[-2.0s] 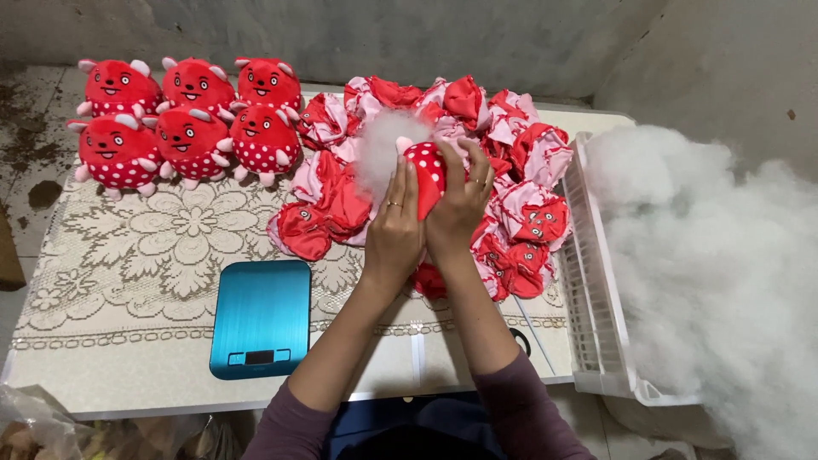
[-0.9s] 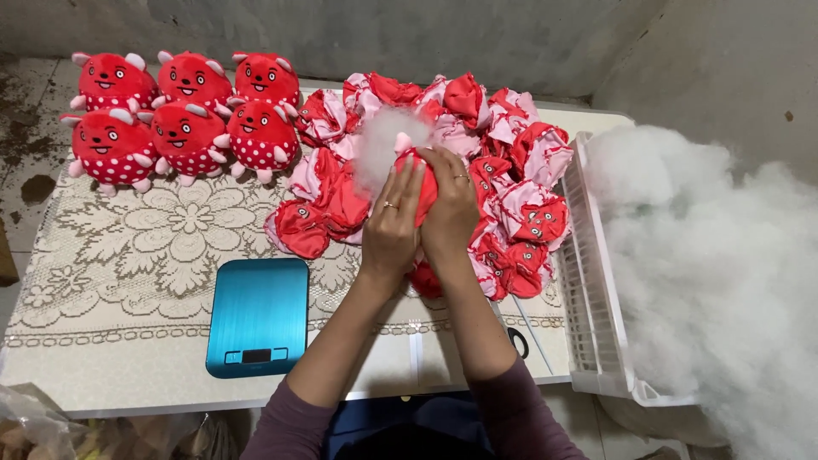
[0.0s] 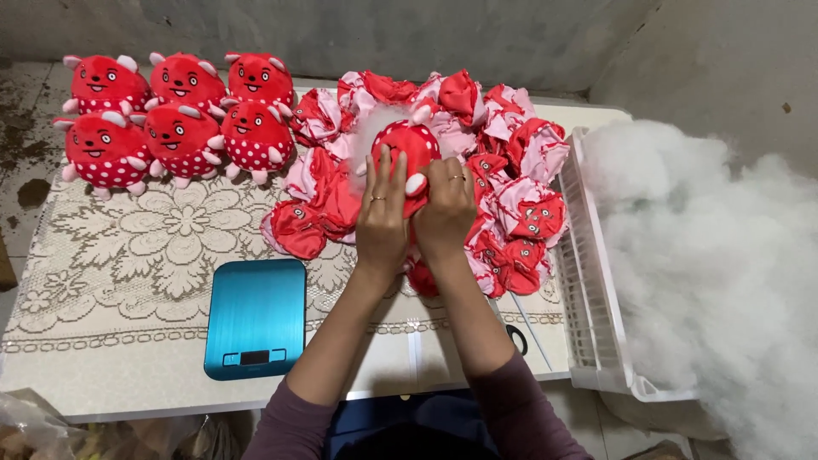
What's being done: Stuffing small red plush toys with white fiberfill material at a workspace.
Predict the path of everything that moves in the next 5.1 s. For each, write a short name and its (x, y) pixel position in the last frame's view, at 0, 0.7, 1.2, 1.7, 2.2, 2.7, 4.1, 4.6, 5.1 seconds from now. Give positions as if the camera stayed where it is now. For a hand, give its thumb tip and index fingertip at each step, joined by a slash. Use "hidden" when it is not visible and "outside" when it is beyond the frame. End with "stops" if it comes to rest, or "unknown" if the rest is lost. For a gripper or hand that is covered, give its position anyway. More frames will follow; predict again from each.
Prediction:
red polka-dot plush toy: (405, 161) (399, 158) (411, 172) (411, 175) (410, 172) (403, 179) (410, 176) (415, 178) (406, 174)
left hand: (405, 187)/(404, 157) (391, 179)/(370, 143) (415, 190)/(418, 164) (395, 186)/(387, 145) (408, 202)/(380, 153) (388, 202)/(388, 157) (412, 184)/(395, 151) (421, 191)/(417, 162) (415, 191)/(367, 146)
right hand: (423, 172)/(424, 180) (396, 196)/(429, 166) (420, 171)/(427, 144) (404, 198)/(408, 146) (411, 189)/(436, 147) (404, 190)/(397, 160) (418, 166)/(431, 154) (417, 174)/(425, 166) (427, 174)/(443, 179)

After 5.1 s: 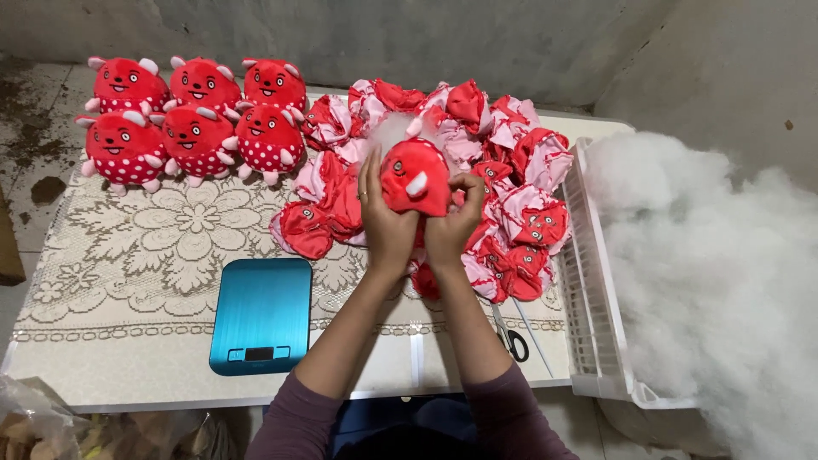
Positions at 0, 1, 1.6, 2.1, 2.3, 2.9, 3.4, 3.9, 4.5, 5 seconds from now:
left hand: (422, 193)/(377, 149) (413, 190)/(374, 162) (414, 203)/(408, 158) (407, 195)/(415, 156) (399, 194)/(389, 153) (413, 198)/(402, 158) (406, 202)/(410, 162) (383, 198)/(364, 150) (407, 199)/(398, 158) (387, 187)/(383, 152)
right hand: (434, 177)/(449, 182) (420, 197)/(436, 193) (429, 193)/(428, 156) (421, 186)/(439, 156) (419, 189)/(437, 156) (424, 179)/(432, 147) (425, 182)/(439, 151) (406, 189)/(410, 154) (418, 176)/(432, 160) (407, 192)/(412, 168)

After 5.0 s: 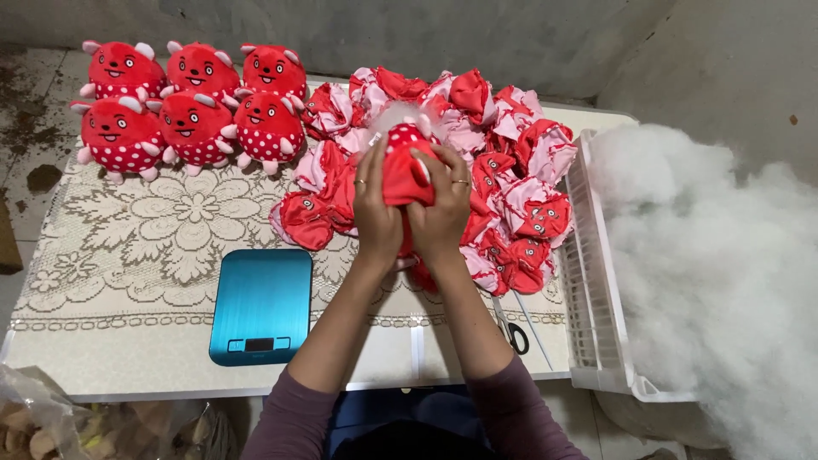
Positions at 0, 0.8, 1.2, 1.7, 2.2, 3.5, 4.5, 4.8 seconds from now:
red polka-dot plush toy: (406, 165) (422, 173) (394, 161) (408, 218) (403, 221) (406, 219) (407, 195) (415, 192)
small white fiberfill tuft: hidden hidden hidden hidden (435, 177) (500, 171) (412, 210) hidden
left hand: (390, 175)/(386, 139) (417, 179)/(427, 150) (381, 162)/(386, 125) (413, 230)/(418, 189) (427, 228)/(417, 168) (430, 245)/(436, 213) (392, 205)/(395, 159) (409, 209)/(414, 169)
right hand: (409, 180)/(416, 156) (432, 165)/(428, 142) (402, 191)/(404, 148) (419, 233)/(421, 198) (422, 199)/(445, 151) (507, 161)/(514, 145) (423, 206)/(411, 189) (435, 175)/(437, 158)

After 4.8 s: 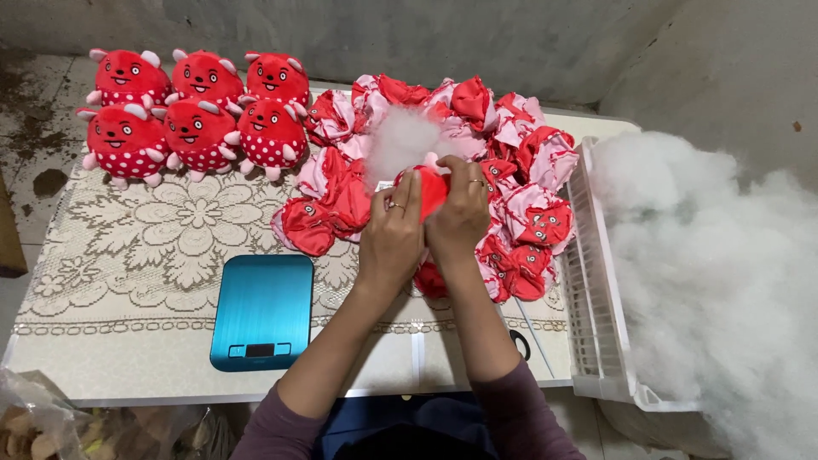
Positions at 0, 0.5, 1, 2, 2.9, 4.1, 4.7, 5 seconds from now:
red polka-dot plush toy: (417, 198) (407, 188) (414, 187) (410, 177) (409, 192) (429, 181) (429, 176) (421, 180)
left hand: (410, 215)/(416, 176) (400, 200)/(387, 154) (426, 203)/(405, 166) (412, 193)/(377, 142) (414, 192)/(427, 150) (391, 192)/(406, 157) (409, 195)/(411, 157) (416, 207)/(418, 173)
right hand: (437, 182)/(439, 165) (411, 217)/(400, 201) (412, 174)/(417, 163) (422, 182)/(426, 169) (432, 203)/(424, 176) (412, 183)/(469, 162) (432, 187)/(444, 158) (434, 170)/(426, 162)

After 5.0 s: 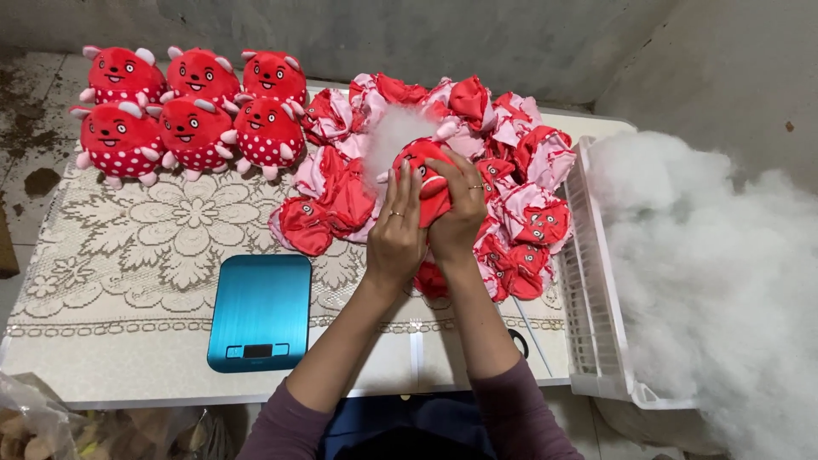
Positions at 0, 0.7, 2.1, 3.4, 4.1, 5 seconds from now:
red polka-dot plush toy: (423, 180) (414, 178) (403, 179) (401, 216) (391, 221) (391, 221)
small white fiberfill tuft: hidden hidden hidden hidden (444, 188) (516, 173)
left hand: (418, 207)/(420, 174) (392, 181)/(403, 150) (378, 191)/(382, 154) (382, 227)/(394, 181) (429, 222)/(424, 156) (441, 196)/(428, 147)
right hand: (436, 170)/(428, 162) (405, 190)/(425, 156) (400, 202)/(432, 160) (392, 232)/(401, 190) (437, 191)/(438, 173) (522, 164)/(550, 151)

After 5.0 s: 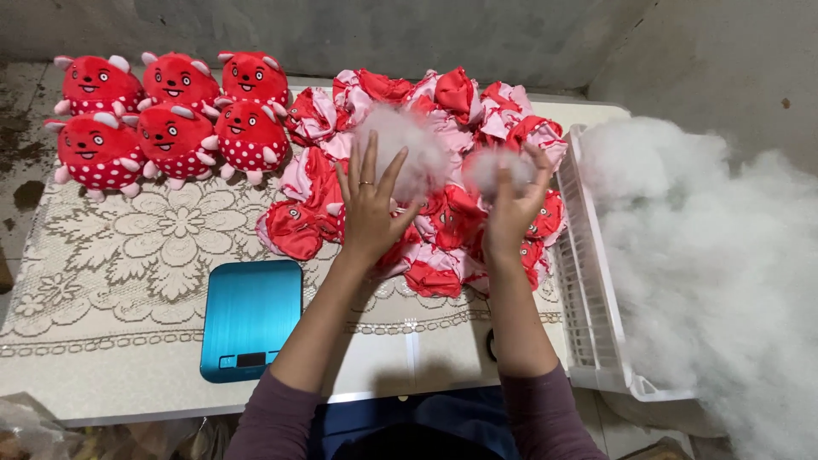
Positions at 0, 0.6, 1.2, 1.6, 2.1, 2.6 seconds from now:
red polka-dot plush toy: (373, 226) (367, 229) (379, 203) (397, 197) (404, 191) (397, 180)
small white fiberfill tuft: (498, 171) (467, 193) (371, 238) (393, 228) hidden hidden
left hand: (424, 198)/(407, 148) (368, 260)/(387, 209) (359, 201)/(357, 154) (386, 209)/(379, 166) (381, 213)/(379, 175) (379, 206)/(368, 168)
right hand: (504, 163)/(532, 147) (449, 192)/(452, 176) (374, 249)/(358, 218) (399, 209)/(392, 205) (386, 195)/(398, 189) (418, 201)/(410, 172)

